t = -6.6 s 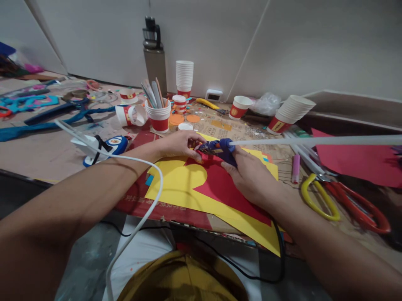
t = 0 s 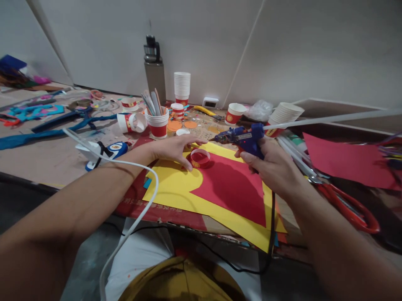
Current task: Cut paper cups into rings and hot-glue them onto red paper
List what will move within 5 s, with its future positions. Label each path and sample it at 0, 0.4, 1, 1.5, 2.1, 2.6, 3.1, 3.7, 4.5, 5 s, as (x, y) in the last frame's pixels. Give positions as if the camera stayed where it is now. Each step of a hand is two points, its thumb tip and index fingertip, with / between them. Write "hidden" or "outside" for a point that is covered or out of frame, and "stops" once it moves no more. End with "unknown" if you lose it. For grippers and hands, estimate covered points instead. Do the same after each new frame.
blue hot glue gun: (245, 137) (246, 137) (244, 137) (243, 137) (245, 135) (243, 138) (237, 142) (233, 143) (225, 148) (222, 150)
red paper cup ring: (200, 158) (200, 158) (199, 157) (197, 158) (198, 150) (200, 154) stops
red paper with cut-out edge: (229, 185) (229, 185) (230, 178) (229, 178) (222, 153) stops
left hand: (192, 169)/(207, 143) (192, 170)/(204, 142) (196, 174)/(205, 143) (191, 167)/(200, 144) (204, 162)/(197, 134) (198, 144)/(203, 135) (196, 152)/(206, 134) (197, 154)/(208, 137) stops
right hand: (241, 150)/(240, 147) (242, 151)/(238, 141) (243, 150)/(239, 137) (242, 151)/(240, 142) (241, 151)/(239, 140) (238, 152)/(237, 143) (232, 156)/(231, 144) (230, 157)/(228, 143) (226, 162)/(224, 154) (223, 162)/(221, 154)

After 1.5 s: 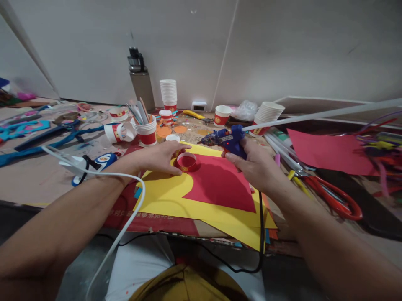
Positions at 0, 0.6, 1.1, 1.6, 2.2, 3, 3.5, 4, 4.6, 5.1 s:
blue hot glue gun: (227, 138) (228, 136) (227, 139) (222, 143) (219, 145) (212, 150) (209, 152) (203, 152) stops
red paper with cut-out edge: (217, 180) (208, 155) (206, 158) (204, 155) stops
left hand: (181, 172)/(189, 148) (194, 165)/(185, 138) (185, 148)/(190, 139) (185, 156)/(193, 138) (186, 158)/(195, 140) (186, 159)/(195, 142) (186, 161)/(195, 142) (185, 162)/(195, 140) stops
right hand: (227, 152)/(225, 143) (226, 152)/(224, 141) (223, 153)/(222, 144) (219, 157)/(218, 146) (217, 158)/(214, 145) (213, 163)/(212, 156) (211, 164)/(209, 157) (205, 164)/(204, 156) stops

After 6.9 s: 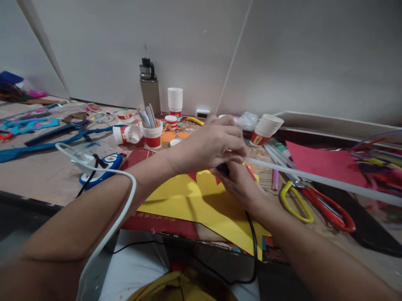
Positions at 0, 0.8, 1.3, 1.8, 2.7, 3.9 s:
blue hot glue gun: (222, 167) (218, 151) (232, 143) (234, 144) (223, 151) (205, 158)
left hand: (245, 159)/(242, 161) (190, 144)/(193, 139) (190, 163)/(197, 150) (190, 167)/(198, 156) (190, 166)/(199, 149) (189, 167)/(200, 148)
right hand: (214, 168)/(213, 163) (217, 164)/(217, 155) (226, 157)/(225, 145) (226, 158)/(224, 146) (220, 165)/(218, 157) (207, 168)/(207, 165)

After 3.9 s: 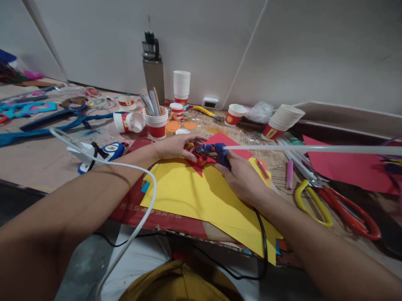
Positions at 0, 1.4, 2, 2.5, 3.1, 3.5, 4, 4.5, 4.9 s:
left hand: (197, 161)/(209, 140) (196, 161)/(202, 149) stops

